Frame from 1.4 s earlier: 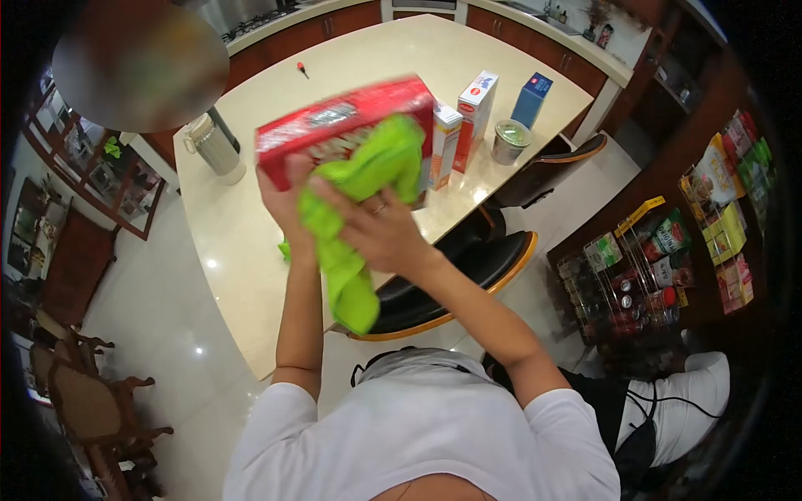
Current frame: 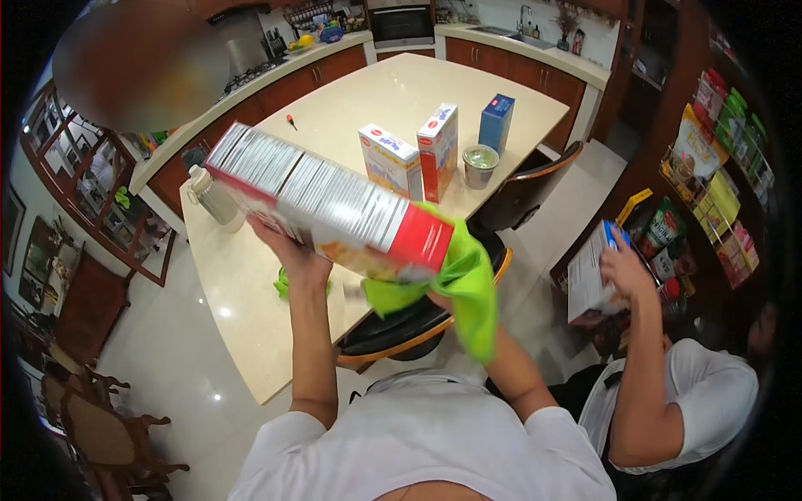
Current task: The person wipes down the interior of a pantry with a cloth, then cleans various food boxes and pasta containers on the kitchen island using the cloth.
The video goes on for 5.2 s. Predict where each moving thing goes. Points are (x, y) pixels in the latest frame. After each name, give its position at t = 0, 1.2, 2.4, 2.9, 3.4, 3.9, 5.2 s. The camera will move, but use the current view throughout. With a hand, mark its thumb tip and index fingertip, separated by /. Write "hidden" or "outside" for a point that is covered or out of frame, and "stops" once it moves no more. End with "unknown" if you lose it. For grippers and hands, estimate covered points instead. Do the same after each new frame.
green cleaning cloth: (461, 278) (424, 310) (410, 307) (409, 308) (402, 313) (389, 263) (266, 218)
red Hungry Jack pancake box: (328, 207) (246, 130) (353, 150) (319, 171) stops
paella kit box with blue top: hidden (275, 236) (275, 236) (275, 236) (273, 236) (249, 235) (284, 240)
left hand: (253, 213)/(285, 183) (168, 111)/(188, 105) (387, 139)/(357, 142) (323, 213)/(307, 203) (280, 231)/(262, 249) (243, 245)/(241, 243) (277, 260)/(244, 217)
right hand: (410, 255)/(410, 234) (311, 287)/(271, 268) (415, 282)/(414, 269) (423, 290)/(415, 270) (412, 300)/(401, 285) (386, 249)/(388, 221) (221, 165)/(227, 161)

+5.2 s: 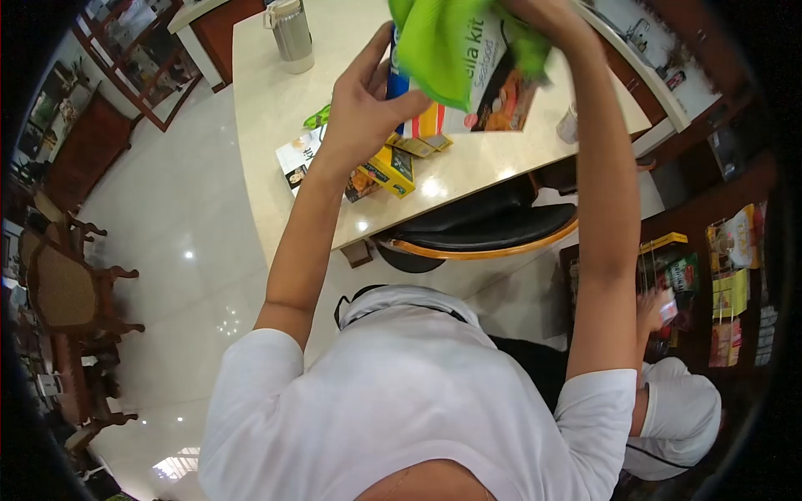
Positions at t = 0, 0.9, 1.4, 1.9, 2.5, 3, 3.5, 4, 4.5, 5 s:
green cleaning cloth: (449, 44) (597, 75) (632, 161) (552, 182) (475, 198) (480, 201) (525, 245) (611, 265) (572, 233) (600, 104)
paella kit box with blue top: (466, 78) (528, 139) (522, 121) (543, 78) (390, 150) (408, 140) (515, 119) (532, 113) (514, 108) (514, 108)
left hand: (431, 96)/(396, 33) (513, 117)/(503, 108) (484, 95)/(496, 101) (507, 110)/(548, 126) (394, 161)/(448, 153) (391, 147)/(449, 139) (479, 87)/(501, 96) (525, 113)/(507, 92) (501, 149)/(484, 109) (545, 215)/(539, 204)
right hand: outside (560, 84)/(579, 71) (655, 169)/(629, 128) (541, 182)/(564, 136) unknown

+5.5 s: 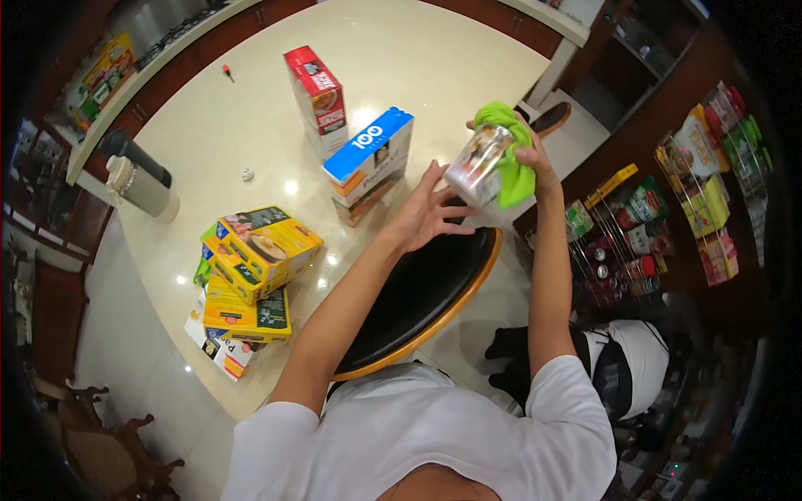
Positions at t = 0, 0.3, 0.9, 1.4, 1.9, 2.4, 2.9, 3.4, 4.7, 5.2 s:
green cleaning cloth: (510, 153) (490, 200) (483, 217) (498, 229) (443, 243) (265, 256) (269, 270) (241, 297) (227, 254) (257, 287)
paella kit box with blue top: (219, 343) (219, 343) (219, 343) (219, 343) (219, 343) (219, 343) (224, 337) (159, 354) (249, 306) (262, 311)
plastic cup with foil lid: (479, 167) (477, 176) (471, 172) (435, 151) stops
left hand: (434, 161)/(463, 174) (449, 163)/(487, 169) (459, 186)/(438, 168) (450, 171)/(416, 149) (304, 311)/(252, 255) (228, 287)/(196, 237) (217, 327)/(206, 335) (153, 349)/(137, 342) (265, 307)/(213, 283) (259, 333)/(212, 292)
right hand: (518, 151)/(491, 112) (501, 205)/(509, 182) (478, 206)/(502, 175) (506, 219)/(508, 200) (466, 230)/(438, 210) (271, 273)/(278, 224) (292, 306)/(276, 242) (269, 298)/(249, 266) (230, 288)/(192, 256) (272, 303)/(236, 269)

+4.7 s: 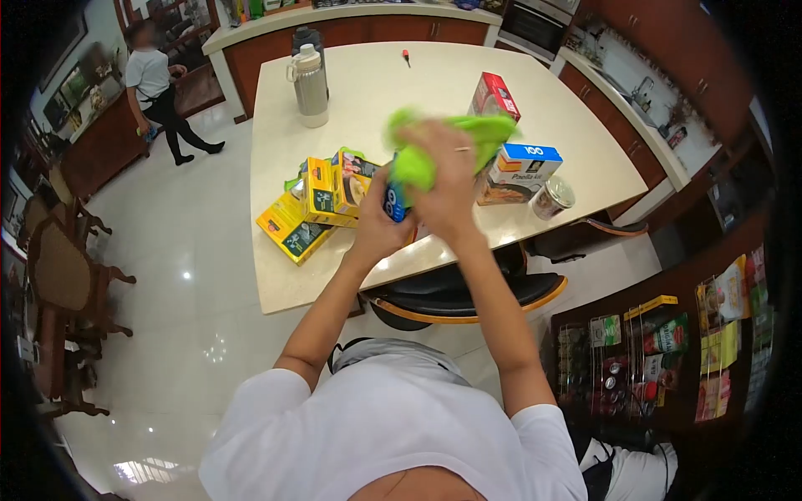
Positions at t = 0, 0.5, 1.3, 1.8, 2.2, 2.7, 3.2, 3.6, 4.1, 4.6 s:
green cleaning cloth: (445, 144) (454, 174) (407, 244) (538, 224) (417, 228) (500, 281) (491, 281) (430, 235) (473, 169) (446, 149)
paella kit box with blue top: (405, 198) (412, 208) (431, 129) (448, 201) (433, 186) (448, 173) (451, 167) stops
yellow Arroz Caldo box: (357, 182) (357, 182) (357, 182) (357, 182) (357, 182) (357, 182) (371, 187) (367, 208) stops
left hand: (419, 205)/(393, 162) (408, 215)/(381, 170) (408, 204)/(443, 198) (374, 183)/(407, 181) (401, 192)/(397, 172) (470, 162)/(472, 129) (353, 172)/(313, 164) (348, 210)/(330, 192) (404, 182)/(386, 141) (436, 166)/(428, 147)
right hand: (418, 169)/(423, 126) (450, 194)/(455, 153) (394, 269)/(394, 235) (527, 248)/(510, 225) (440, 220)/(449, 196) (518, 279)/(521, 263) (519, 275)/(512, 258) (437, 228)/(433, 210) (473, 167)/(469, 149) (457, 159)/(450, 139)

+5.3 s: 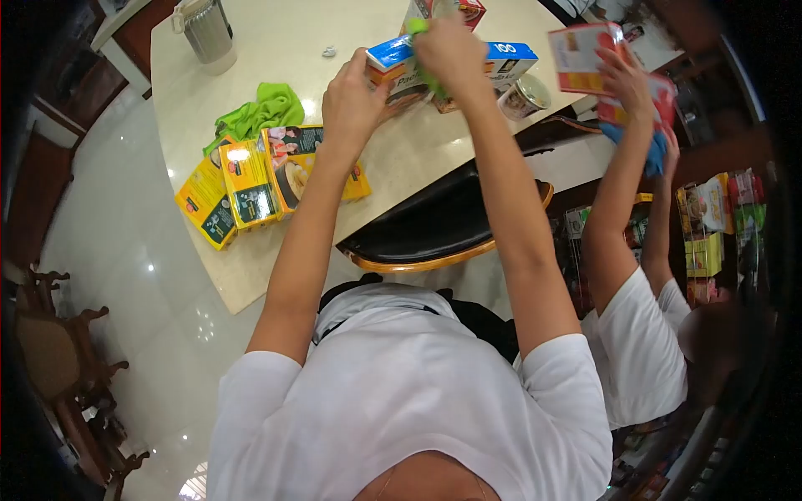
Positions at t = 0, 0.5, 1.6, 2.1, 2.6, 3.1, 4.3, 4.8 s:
green cleaning cloth: (424, 53) (454, 82) (531, 59) (509, 64) (470, 98) (532, 65) (386, 181) (376, 96)
paella kit box with blue top: (504, 69) (504, 69) (491, 79) (476, 81) (503, 68) (486, 70) stops
paella kit box with blue top: (402, 73) (414, 66) stops
yellow Arroz Caldo box: (307, 163) (307, 163) (307, 163) (307, 163) (307, 163) (307, 163) (326, 157) (324, 166)
left hand: (389, 82)/(373, 60) (396, 82)/(375, 59) (483, 64)/(490, 49) (484, 66)/(491, 51) (486, 66)/(492, 52) (486, 67)/(491, 52) (309, 213)/(304, 132) (330, 212)/(357, 163)
right hand: (430, 40)/(441, 37) (474, 92)/(472, 66) (535, 67)/(540, 51) (519, 56)/(518, 43) (474, 91)/(488, 79) (511, 67)/(525, 54) (401, 157)/(383, 141) (350, 147)/(333, 83)

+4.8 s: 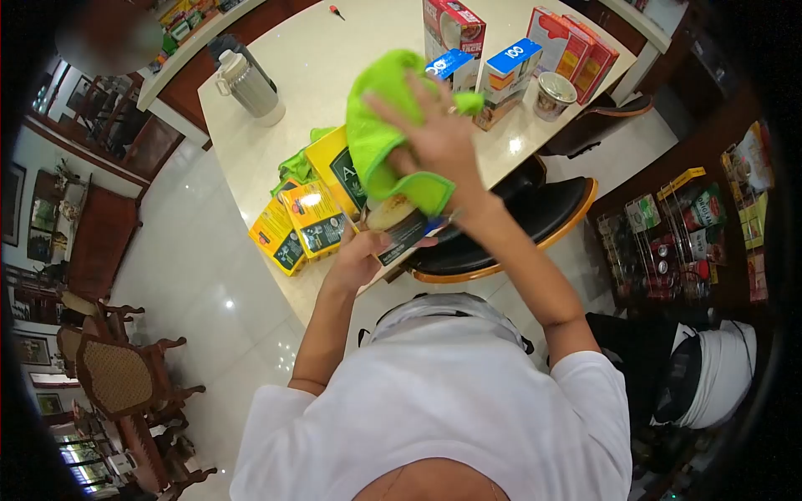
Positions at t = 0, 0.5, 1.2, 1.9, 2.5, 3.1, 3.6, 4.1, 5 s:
green cleaning cloth: (395, 132) (435, 172) (510, 264) (463, 244) (479, 231) (475, 229) stops
yellow Arroz Caldo box: (366, 194) (391, 199) (443, 198) (412, 209) (435, 194) (431, 195) stops
orange-red food box: (556, 48) (556, 48) (556, 48) (556, 48) (556, 48) (556, 48) (556, 48) (551, 57) (558, 64)
left hand: (376, 231)/(396, 188) (379, 252)/(386, 197) (395, 221)/(423, 182) (391, 244)/(394, 210) (416, 219)/(419, 198) (413, 221)/(415, 204) stops
right hand: (385, 176)/(356, 129) (457, 142)/(437, 120) (538, 181)/(521, 163) (584, 57)/(598, 62) (576, 66)/(593, 61) (586, 56)/(599, 57) (557, 80)/(569, 58) (563, 77)/(572, 62) (568, 72)/(578, 61)

